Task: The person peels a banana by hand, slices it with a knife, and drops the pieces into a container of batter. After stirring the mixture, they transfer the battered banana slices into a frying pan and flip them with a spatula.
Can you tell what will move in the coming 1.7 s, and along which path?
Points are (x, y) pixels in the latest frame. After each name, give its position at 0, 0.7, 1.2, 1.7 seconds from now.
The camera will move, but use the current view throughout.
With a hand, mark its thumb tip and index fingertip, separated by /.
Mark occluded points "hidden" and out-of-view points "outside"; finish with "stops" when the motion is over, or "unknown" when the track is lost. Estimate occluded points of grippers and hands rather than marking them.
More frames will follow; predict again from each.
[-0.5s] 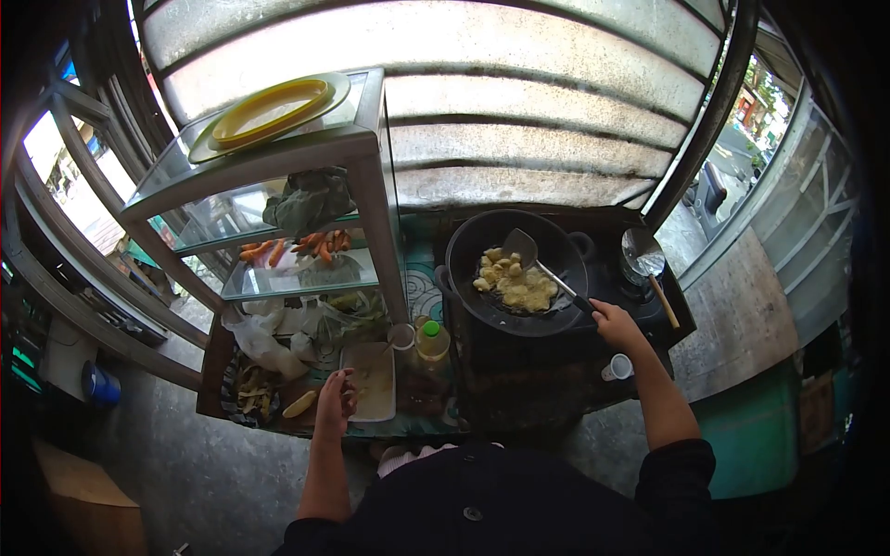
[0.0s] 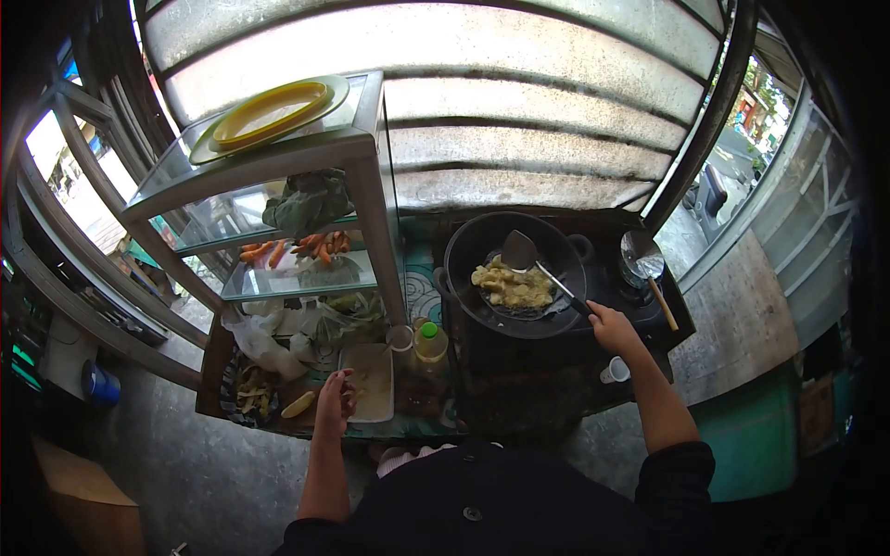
metal spatula with black handle: (547, 274) (529, 285) (549, 277) (550, 267)
right hand: (592, 316)/(590, 301) (593, 332)/(587, 316) (601, 335)/(598, 315) (596, 329)/(594, 307)

